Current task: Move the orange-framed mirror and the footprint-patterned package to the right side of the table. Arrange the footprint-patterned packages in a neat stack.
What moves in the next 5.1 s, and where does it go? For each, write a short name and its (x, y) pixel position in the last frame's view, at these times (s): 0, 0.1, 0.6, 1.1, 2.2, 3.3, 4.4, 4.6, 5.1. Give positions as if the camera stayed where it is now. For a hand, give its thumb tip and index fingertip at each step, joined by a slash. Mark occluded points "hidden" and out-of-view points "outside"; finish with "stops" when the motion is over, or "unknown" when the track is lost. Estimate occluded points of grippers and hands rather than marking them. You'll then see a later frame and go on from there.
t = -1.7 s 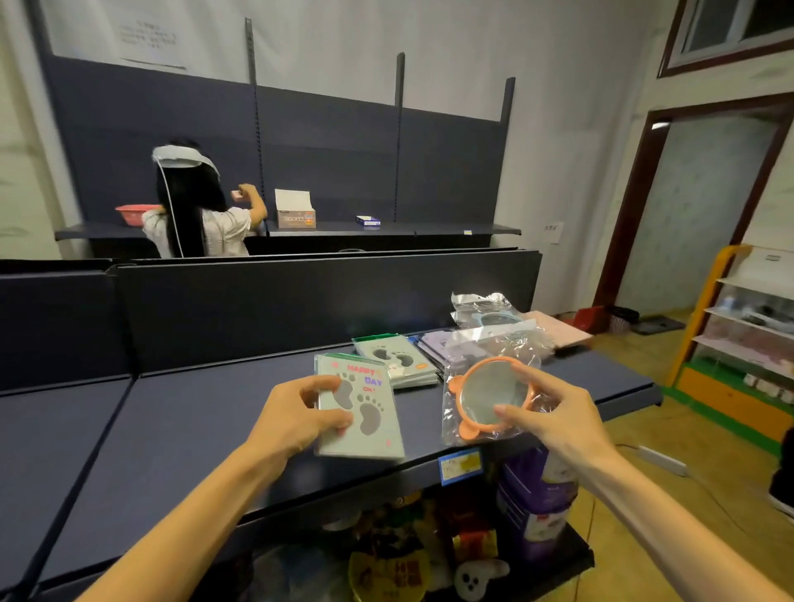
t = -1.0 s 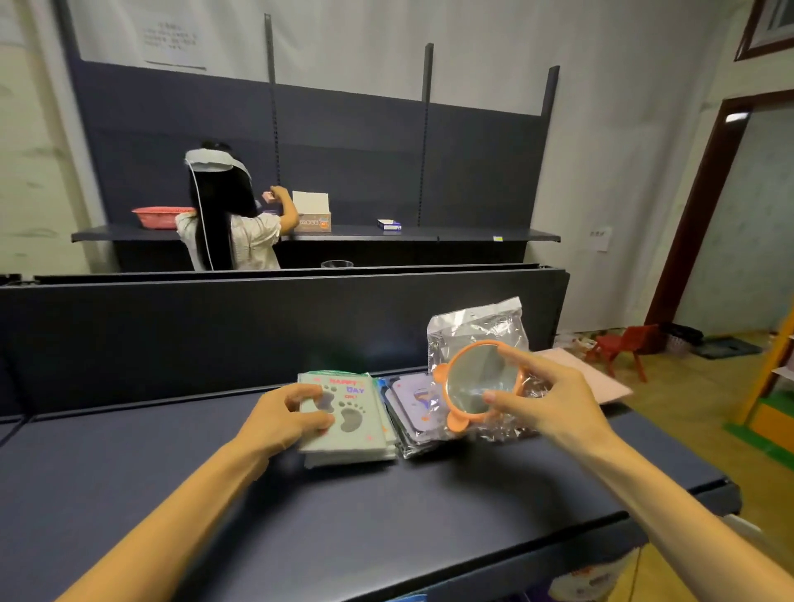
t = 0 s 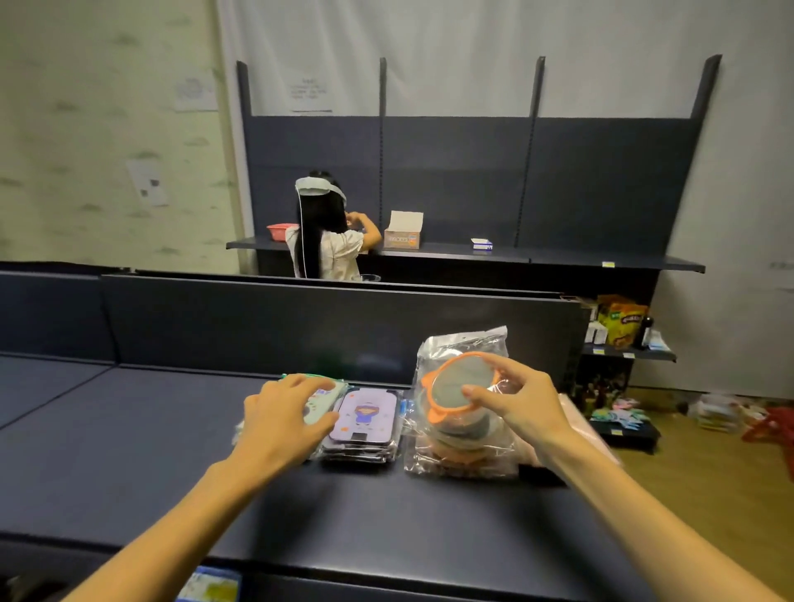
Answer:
green footprint-patterned package: (316, 401) (317, 400) (298, 389) (300, 406) (300, 406) (249, 390) (84, 401) (79, 401) (61, 397)
bagged orange-framed mirror: (463, 385) (460, 386) (457, 398) (445, 391) stops
stack of footprint-patterned packages: (292, 420) (292, 420) (292, 420) (292, 420) (292, 420) (235, 398) (59, 409) (57, 400) (43, 384)
left hand: (337, 409)/(334, 385) (335, 412)/(335, 385) (348, 419)/(343, 393) (304, 431)/(300, 404) (200, 426)/(227, 406) (207, 406)/(219, 383) (13, 437)/(36, 401) (4, 446)/(26, 400) outside
right hand: (460, 391)/(475, 356) (455, 392)/(471, 358) (465, 401)/(482, 361) (416, 391)/(425, 352) (259, 412)/(293, 389) (216, 407)/(237, 384) (27, 427)/(70, 394) (16, 433)/(62, 387) (25, 432)/(19, 371)

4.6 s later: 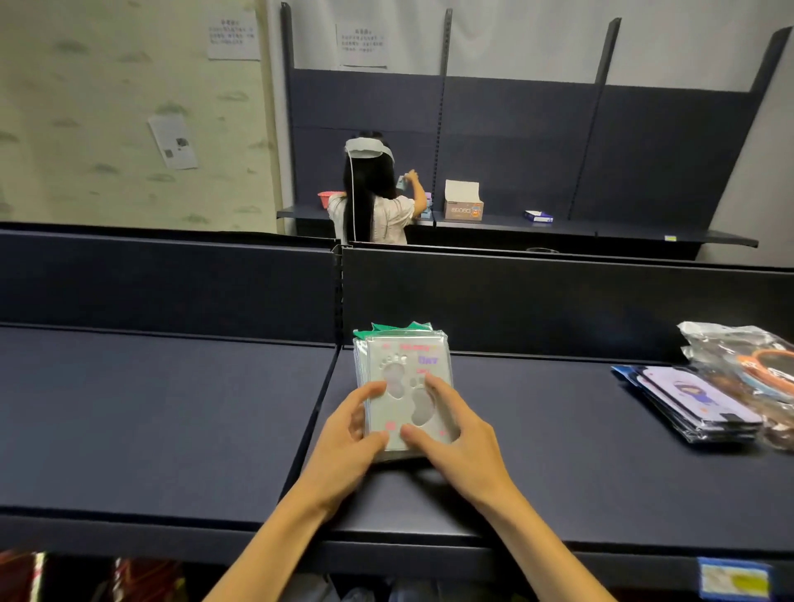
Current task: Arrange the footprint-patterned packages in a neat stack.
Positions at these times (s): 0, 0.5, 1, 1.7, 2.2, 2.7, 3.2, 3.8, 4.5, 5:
green footprint-patterned package: (407, 391) (413, 387) (405, 403) (411, 405) (412, 403) (409, 402) (405, 400) (378, 406) (365, 433) (365, 436)
stack of footprint-patterned packages: (403, 391) (413, 374) (407, 385) (412, 388) (412, 386) (409, 386) (407, 384) (379, 403) (365, 445) (365, 448)
left hand: (379, 443)/(389, 392) (383, 438)/(397, 366) (398, 438)/(372, 356) (399, 440)/(382, 358) (395, 446)/(385, 362) (392, 448)/(386, 370) (384, 448)/(381, 365) (349, 465)/(352, 359) (338, 480)/(340, 406) (331, 476)/(357, 411)
right hand: (403, 429)/(422, 377) (409, 428)/(430, 361) (405, 435)/(424, 368) (407, 435)/(430, 367) (409, 450)/(428, 370) (410, 448)/(426, 375) (411, 450)/(421, 370) (379, 467)/(397, 360) (359, 480)/(378, 416) (361, 472)/(383, 413)

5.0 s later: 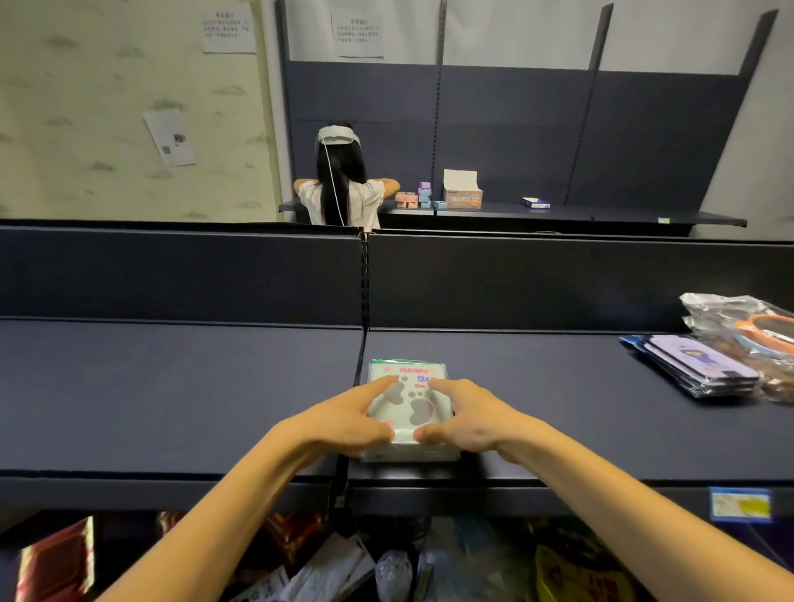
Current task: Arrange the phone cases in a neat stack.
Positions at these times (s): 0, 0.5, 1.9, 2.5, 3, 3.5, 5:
stack of purple cartoon phone cases: (697, 365) (697, 365) (697, 365) (697, 365) (693, 360) (680, 348) (558, 361)
left hand: (388, 433)/(403, 379) (436, 389)/(429, 345) (730, 384)/(692, 350) (718, 385)/(690, 350) (712, 380)/(685, 353) (708, 358)/(681, 342) (561, 407)/(560, 359)
right hand: (414, 429)/(425, 381) (466, 395)/(483, 346) (742, 391)/(731, 356) (737, 389)/(717, 352) (740, 392)/(712, 354) (728, 394)/(699, 349) (576, 385)/(574, 344)

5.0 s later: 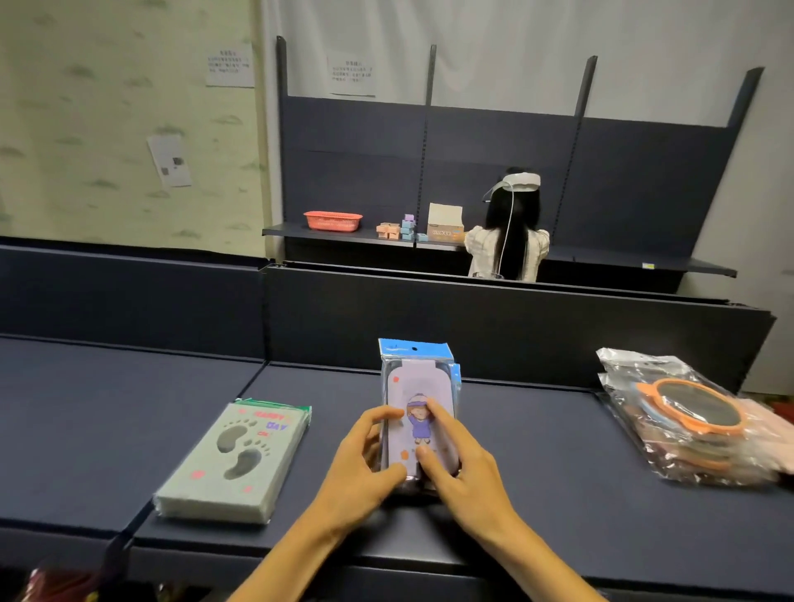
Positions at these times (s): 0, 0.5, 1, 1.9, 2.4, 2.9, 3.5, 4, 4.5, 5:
stack of purple cartoon phone cases: (419, 416) (410, 424) (404, 428) (404, 425) (404, 427) (405, 428) (391, 430) (373, 450) (365, 473) (361, 472)
left hand: (399, 470)/(404, 416) (386, 479)/(403, 401) (381, 469)/(379, 387) (384, 470)/(373, 386) (382, 468)/(371, 384) (385, 474)/(371, 388) (378, 478)/(362, 380) (353, 494)/(366, 399) (338, 497)/(347, 417) (340, 484)/(354, 423)
right hand: (419, 446)/(427, 399) (408, 463)/(427, 394) (398, 472)/(412, 403) (397, 472)/(413, 404) (394, 477)/(424, 400) (397, 483)/(420, 406) (382, 480)/(413, 391) (374, 488)/(392, 401) (364, 492)/(386, 429) (361, 484)/(386, 428)

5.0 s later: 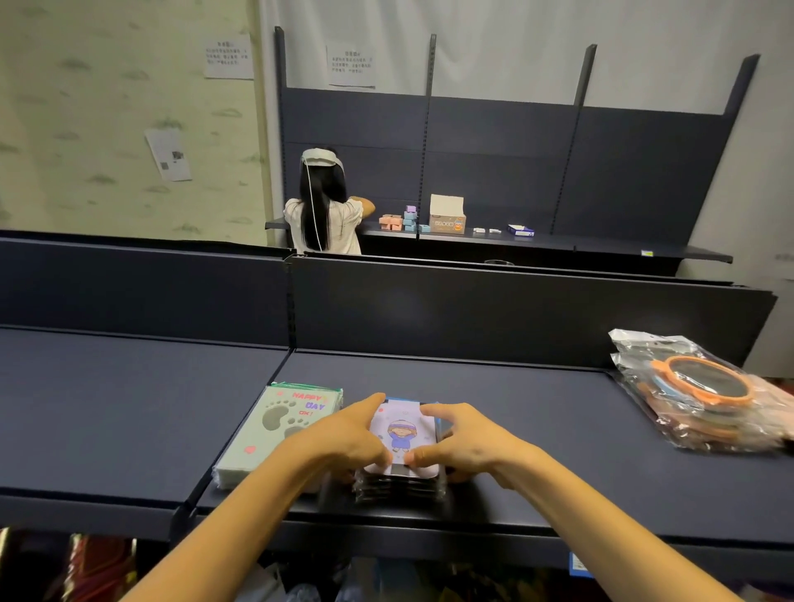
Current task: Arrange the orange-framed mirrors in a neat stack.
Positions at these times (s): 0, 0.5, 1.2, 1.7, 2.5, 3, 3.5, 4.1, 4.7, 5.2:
bagged orange-framed mirror: (706, 380) (706, 380) (706, 380) (715, 380) (684, 378) (633, 383) (583, 390) (572, 414) (574, 429) (572, 431)
stack of bagged round mirrors: (695, 401) (695, 401) (695, 401) (718, 407) (686, 406) (633, 411) (570, 387) (555, 387) (567, 393) (567, 394)
left hand: (385, 454)/(391, 400) (469, 420)/(458, 383) (675, 401)/(643, 366) (700, 364)/(634, 358) (679, 383)/(636, 381) (633, 384)/(567, 377) (583, 401)/(539, 355) (554, 420)/(514, 350) (548, 413)/(528, 353) (563, 418)/(549, 362)
right hand: (403, 454)/(419, 404) (490, 418)/(504, 370) (748, 387)/(728, 360) (739, 367)/(739, 357) (699, 374)/(690, 368) (651, 381)/(634, 365) (585, 396)/(593, 348) (567, 417)/(605, 350) (559, 433)/(616, 357) (561, 434)/(625, 356)

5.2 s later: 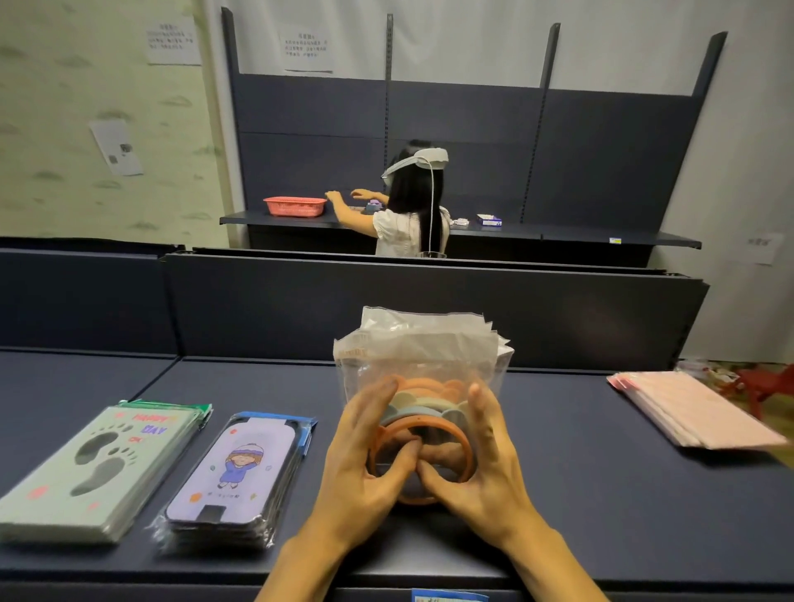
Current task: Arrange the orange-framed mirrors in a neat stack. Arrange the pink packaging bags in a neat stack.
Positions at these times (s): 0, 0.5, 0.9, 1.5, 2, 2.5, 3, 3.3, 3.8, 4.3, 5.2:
bagged orange-framed mirror: (421, 458) (417, 467) (416, 467) (417, 463) (414, 444) (401, 445) (389, 445) (391, 442) (394, 440) stops
stack of bagged round mirrors: (422, 412) (421, 415) (418, 415) (420, 410) (411, 399) (401, 466) (388, 468) (390, 469) (393, 470) stops
left hand: (414, 442)/(396, 374) (412, 449)/(399, 381) (402, 486)/(396, 391) (399, 478)/(393, 386) (399, 457)/(389, 359) (386, 474)/(388, 388) (370, 468)/(367, 384) (377, 454)/(372, 385) (383, 437)/(367, 379) (381, 397)/(368, 350) (569, 394)/(542, 349)
right hand: (420, 458)/(474, 367) (415, 473)/(444, 381) (409, 477)/(441, 386) (426, 477)/(442, 385) (419, 453)/(432, 356) (413, 466)/(404, 387) (392, 468)/(410, 390) (397, 459)/(420, 389) (398, 444)/(421, 387) (419, 402)/(441, 354) (584, 398)/(588, 346)

